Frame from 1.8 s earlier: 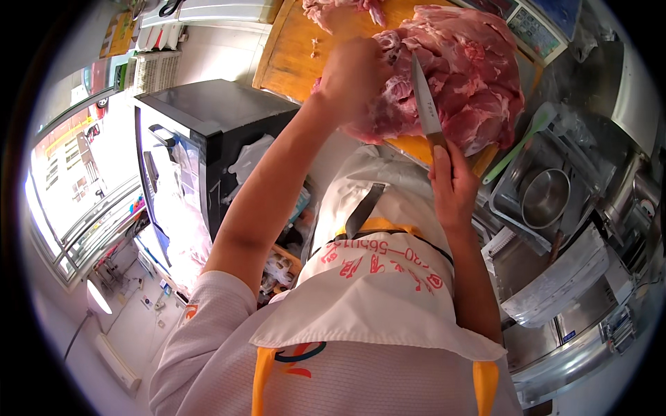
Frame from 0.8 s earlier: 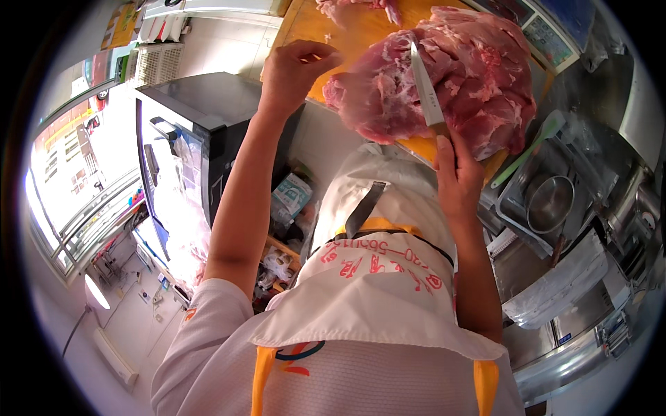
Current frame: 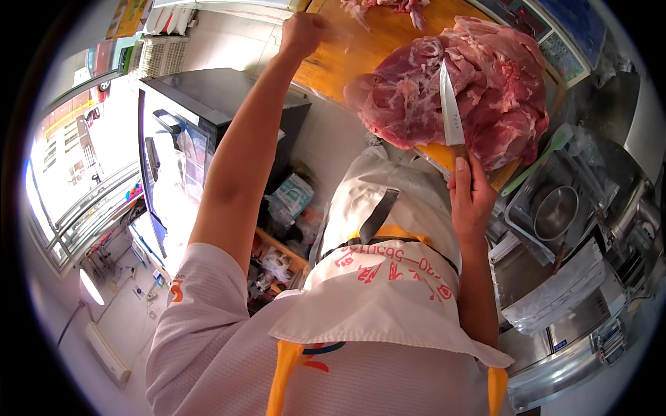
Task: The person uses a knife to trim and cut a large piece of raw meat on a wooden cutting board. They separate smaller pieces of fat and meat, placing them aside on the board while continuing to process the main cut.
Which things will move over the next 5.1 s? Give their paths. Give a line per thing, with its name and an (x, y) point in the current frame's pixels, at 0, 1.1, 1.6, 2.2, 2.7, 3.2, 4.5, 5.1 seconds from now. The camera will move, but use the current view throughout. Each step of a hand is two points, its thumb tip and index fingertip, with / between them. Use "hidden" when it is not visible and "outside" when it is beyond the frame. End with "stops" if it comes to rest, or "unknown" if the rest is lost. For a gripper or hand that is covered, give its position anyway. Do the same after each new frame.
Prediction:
wooden-handled knife: (452, 116) (460, 127) (422, 144) (432, 161) (450, 153) (420, 149) (428, 164) (416, 166)
left hand: (335, 32)/(325, 31) (402, 100)/(409, 86) (394, 94)/(396, 81) (390, 89)/(393, 81) (387, 137)/(407, 129) (384, 132)/(391, 128) (359, 134)/(373, 128) (355, 133)/(368, 128)
right hand: (459, 164)/(458, 147) (464, 174)/(459, 163) (432, 183)/(435, 173) (444, 199)/(451, 184) (456, 198)/(460, 184) (433, 190)/(436, 179) (441, 199)/(447, 184) (433, 201)/(439, 186)

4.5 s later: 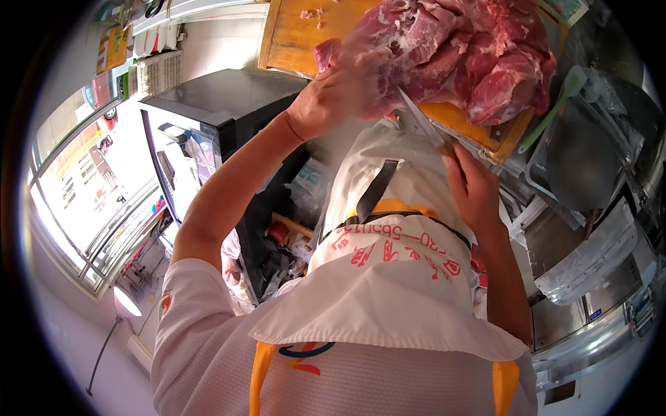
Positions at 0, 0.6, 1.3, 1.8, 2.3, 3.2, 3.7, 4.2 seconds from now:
wooden-handled knife: (427, 126) (417, 130) (423, 135) (446, 134) (444, 113) (415, 87) (412, 94) (416, 108)
left hand: (350, 107)/(361, 98) (345, 107)/(356, 99) (341, 105)/(351, 97) (344, 111)/(364, 93) (379, 62)/(383, 51) (366, 65)/(373, 51) (359, 71)/(364, 60) (352, 78)/(357, 67)
right hand: (447, 163)/(451, 145) (441, 167)/(444, 149) (443, 169)/(448, 150) (467, 175)/(470, 158) (462, 158)/(468, 141) (438, 126)/(441, 115) (438, 132)/(440, 119) (441, 138)/(441, 121)

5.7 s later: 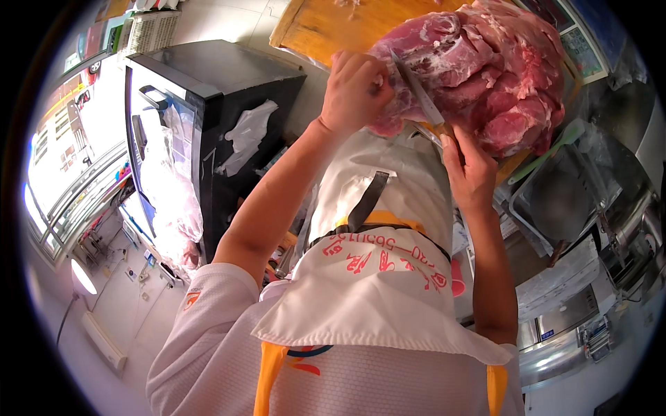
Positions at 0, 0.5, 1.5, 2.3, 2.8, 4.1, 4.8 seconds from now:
wooden-handled knife: (424, 101) (427, 111) (437, 117) (416, 105) (390, 117) (430, 133) (449, 114)
small lump of fatty meat trimming: hidden hidden hidden (369, 80) (361, 86) hidden (335, 7)
left hand: (381, 79)/(384, 76) (377, 90)/(377, 85) (363, 86)/(359, 80) (375, 81)/(362, 74) (367, 87)/(359, 81) outside (378, 76)/(370, 63)
right hand: (447, 139)/(453, 121) (446, 148)/(453, 130) (459, 164)/(461, 152) (433, 149)/(427, 141) (409, 156)/(399, 160) (438, 178)/(429, 169) (462, 163)/(464, 151)

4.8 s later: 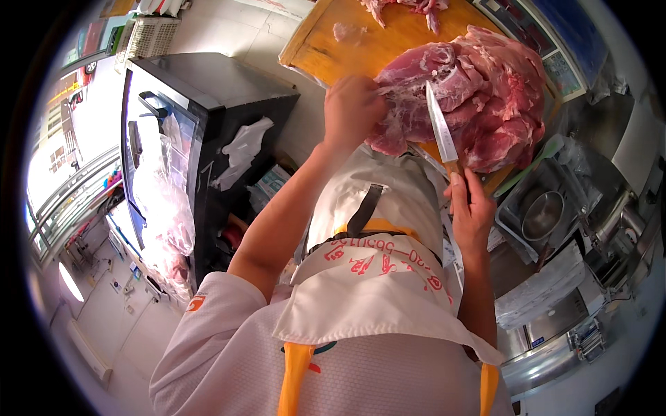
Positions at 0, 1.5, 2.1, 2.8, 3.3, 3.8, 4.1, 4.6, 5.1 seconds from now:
wooden-handled knife: (442, 135) (462, 144) (437, 155) (419, 107) (415, 105) (404, 107) (406, 101) (415, 101) (417, 102)
large cut of raw meat: (461, 99) (466, 99) (469, 95) (458, 86) (451, 87) (449, 88) (448, 90) stops
left hand: (380, 99)/(373, 87) (423, 79)/(429, 50) (391, 104)/(381, 89) (380, 107)/(380, 101) (379, 110)/(375, 106) (370, 115)/(370, 110) (369, 118)/(364, 114) (379, 108)/(358, 90) (376, 113)/(363, 107)
right hand: (454, 178)/(455, 167) (464, 188)/(455, 178) (424, 200)/(433, 186) (452, 147)/(457, 127) (452, 129)/(445, 106) (446, 128)/(436, 104) (444, 123)/(435, 101) (454, 125)/(446, 103) (455, 128)/(444, 102)

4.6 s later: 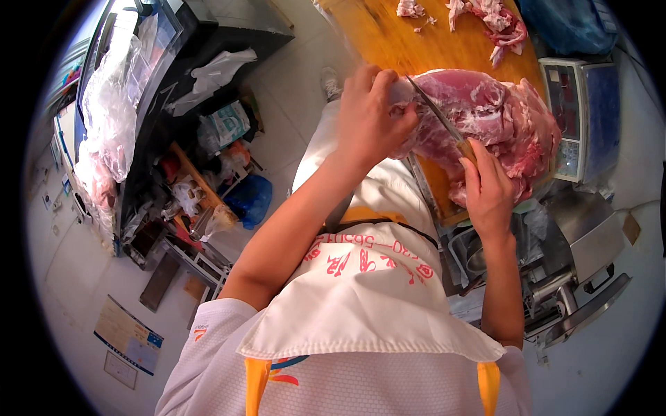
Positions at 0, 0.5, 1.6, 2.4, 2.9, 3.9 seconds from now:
wooden-handled knife: (443, 120) (447, 122) (453, 129) (444, 98) (446, 98) (455, 134)
left hand: (404, 107)/(394, 78) (397, 109)/(387, 97) (395, 99)/(387, 91) (411, 124)/(423, 104) (408, 139)/(424, 110) (408, 125)/(406, 83)
right hand: (468, 161)/(473, 139) (469, 165)/(474, 139) (472, 160)/(472, 131) (474, 134)/(471, 108) (475, 134)/(474, 108) (480, 179)/(483, 150)

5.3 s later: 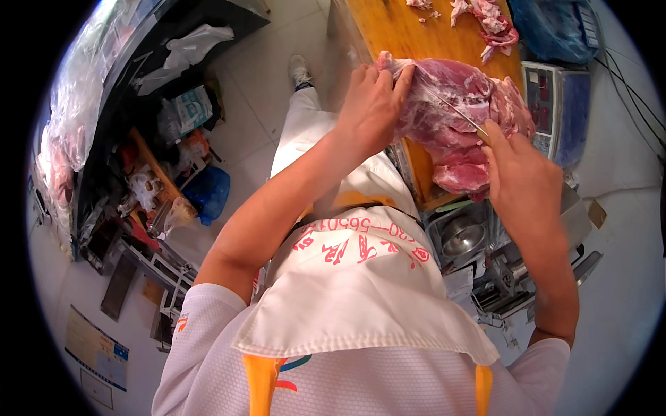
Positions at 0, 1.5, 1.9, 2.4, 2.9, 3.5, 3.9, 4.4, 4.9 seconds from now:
wooden-handled knife: (466, 119) (452, 115) (450, 107) (465, 105) (449, 89) (490, 44) (445, 111) (448, 94) (445, 101)
left hand: (397, 111)/(412, 65) (399, 79)/(392, 55) (397, 67)/(395, 64) (393, 66)/(386, 66) (405, 72)/(397, 71) (374, 79)/(369, 71) (398, 87)/(382, 66) (388, 95)/(378, 86) (395, 87)/(376, 82)
right hand: (494, 152)/(492, 124) (479, 155)/(482, 129) (478, 153)/(481, 131) (493, 148)/(496, 119) (487, 133)/(476, 105) (505, 85)/(508, 69) (476, 148)/(473, 131) (482, 124)/(480, 106) (474, 135)/(472, 120)

